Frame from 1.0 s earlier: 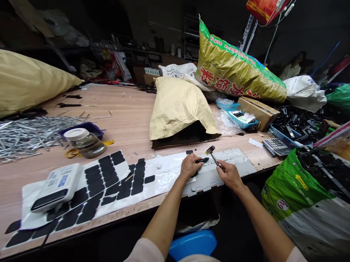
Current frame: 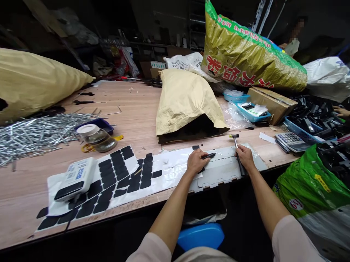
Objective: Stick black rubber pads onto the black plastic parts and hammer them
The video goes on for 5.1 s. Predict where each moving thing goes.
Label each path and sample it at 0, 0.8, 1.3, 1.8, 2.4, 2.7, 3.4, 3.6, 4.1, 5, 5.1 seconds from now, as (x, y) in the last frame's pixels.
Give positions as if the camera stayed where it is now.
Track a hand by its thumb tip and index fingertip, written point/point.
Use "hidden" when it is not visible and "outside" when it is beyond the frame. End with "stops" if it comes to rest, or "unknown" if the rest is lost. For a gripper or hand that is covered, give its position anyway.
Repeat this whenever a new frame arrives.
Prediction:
small hammer: (237, 149) (236, 148) (234, 147) (234, 147) (235, 148) (231, 150) (213, 162) (216, 160) (232, 148) stops
left hand: (207, 158)/(208, 155) (193, 208)/(191, 217) (208, 152)/(205, 151) (194, 133)/(192, 136) (203, 160)/(204, 157) stops
right hand: (235, 148)/(232, 149) (235, 150)/(232, 149) (235, 150)/(231, 149) (234, 149)/(231, 148) (235, 149)/(231, 148) (231, 153)/(228, 150) (216, 170)/(211, 163) (218, 166)/(214, 162) (232, 149)/(230, 150) stops

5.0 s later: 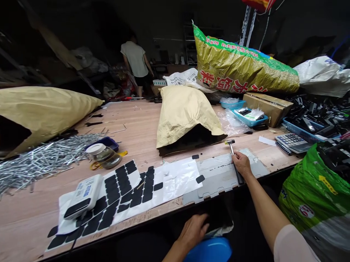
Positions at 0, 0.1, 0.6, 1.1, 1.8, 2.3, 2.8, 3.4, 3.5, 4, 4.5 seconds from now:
small hammer: (233, 154) (233, 153) (233, 154) (233, 153) (224, 166) (219, 168) (228, 156) (235, 154) stops
black plastic part: hidden hidden hidden (208, 164) (206, 164) (206, 164) (207, 165) (223, 214) (222, 228) hidden hidden
right hand: (233, 156)/(230, 155) (233, 156)/(230, 155) (232, 155)/(230, 155) (232, 155)/(230, 155) (225, 172)/(222, 167) (221, 176)/(217, 168) (228, 160)/(226, 156) (234, 154)/(232, 155) stops

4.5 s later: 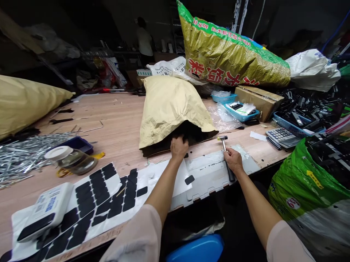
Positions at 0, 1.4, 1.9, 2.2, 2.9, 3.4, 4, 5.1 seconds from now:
small hammer: (225, 151) (215, 164) (208, 168) (214, 161) (228, 151) (227, 150) (227, 150) (216, 166)
black plastic part: hidden (199, 163) (197, 164) (199, 163) (213, 227) hidden hidden hidden
left hand: (187, 140)/(185, 136) (199, 166)/(200, 162) (198, 165)/(200, 162) (198, 166)/(200, 163) (207, 231)/(210, 224) (222, 238)/(226, 223) (198, 140)/(195, 143) (198, 166)/(199, 164)
right hand: (225, 152)/(222, 151) (217, 171)/(214, 164) (213, 177)/(209, 169) (217, 166)/(214, 161) (228, 152)/(226, 151) (228, 152)/(226, 151) (227, 152)/(224, 151) (219, 173)/(216, 166)

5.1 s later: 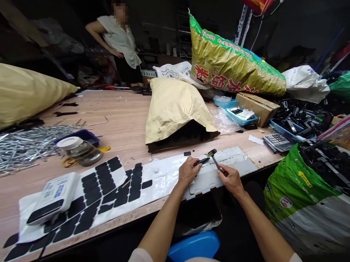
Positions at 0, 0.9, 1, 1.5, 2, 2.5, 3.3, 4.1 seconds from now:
small hammer: (217, 164) (215, 162) (221, 154) (229, 153) (229, 152) (229, 153) (228, 152) (219, 163)
black plastic part: (201, 162) (202, 161) (202, 161) (209, 180) hidden hidden hidden hidden
black plastic part: hidden hidden hidden hidden hidden hidden (200, 140) (201, 161)
left hand: (200, 164)/(200, 162) (200, 164)/(200, 162) (199, 164)/(200, 162) (205, 188)/(206, 183) (188, 219)/(189, 221) (218, 230)/(224, 225) (201, 143)/(199, 143) (200, 163)/(201, 160)
right hand: (219, 171)/(217, 165) (217, 167)/(214, 162) (221, 159)/(220, 155) (228, 153)/(227, 152) (229, 153)/(227, 152) (229, 154)/(226, 152) (228, 153)/(225, 152) (220, 168)/(217, 163)

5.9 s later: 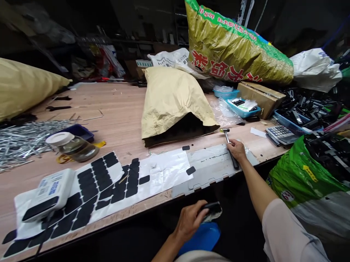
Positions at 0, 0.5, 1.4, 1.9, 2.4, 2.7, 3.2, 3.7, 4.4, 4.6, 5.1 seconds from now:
small hammer: (229, 143) (228, 144) (229, 143) (225, 150) (209, 162) (205, 163) (225, 143) stops
black plastic part: hidden hidden (195, 156) (196, 157) (195, 158) (194, 158) (196, 157) (204, 208) hidden hidden hidden
left hand: (206, 210)/(208, 205) (213, 184)/(216, 178) (192, 156)/(193, 154) (196, 160)/(197, 157) (197, 159)/(197, 157) (196, 159)/(197, 158) (196, 159)/(196, 158) (203, 212)/(205, 208) (187, 129)/(185, 130) (189, 130)/(188, 135) (196, 153)/(196, 149)
right hand: (228, 144)/(226, 142) (227, 144)/(226, 142) (228, 144)/(226, 142) (224, 154)/(224, 148) (213, 170)/(209, 161) (210, 170)/(206, 162) (222, 144)/(220, 143) stops

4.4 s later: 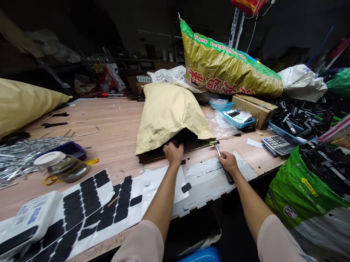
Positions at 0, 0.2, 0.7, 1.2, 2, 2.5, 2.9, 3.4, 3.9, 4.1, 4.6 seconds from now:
small hammer: (220, 156) (220, 155) (220, 155) (219, 160) (201, 173) (220, 160) (219, 159) (219, 159) (219, 159) (218, 159) (220, 163)
black plastic part: hidden hidden (193, 166) (195, 166) (193, 166) (195, 167) (216, 239) hidden hidden hidden hidden
black plastic part: hidden hidden hidden hidden hidden hidden hidden hidden hidden (186, 158) (197, 169)
left hand: (183, 143)/(181, 144) (185, 144)/(185, 148) (192, 168)/(192, 164) (193, 169)/(194, 166) (193, 169)/(194, 166) (193, 169)/(194, 166) (206, 239)/(212, 229) (196, 175)/(197, 172) unknown
right hand: (219, 157)/(217, 155) (219, 156)/(217, 156) (219, 157)/(217, 156) (218, 164)/(216, 161) (208, 181)/(202, 172) (218, 161)/(217, 159) (218, 161)/(216, 159) (218, 161)/(216, 159) (218, 160)/(215, 159) (218, 161)/(216, 159) (218, 167)/(216, 162)

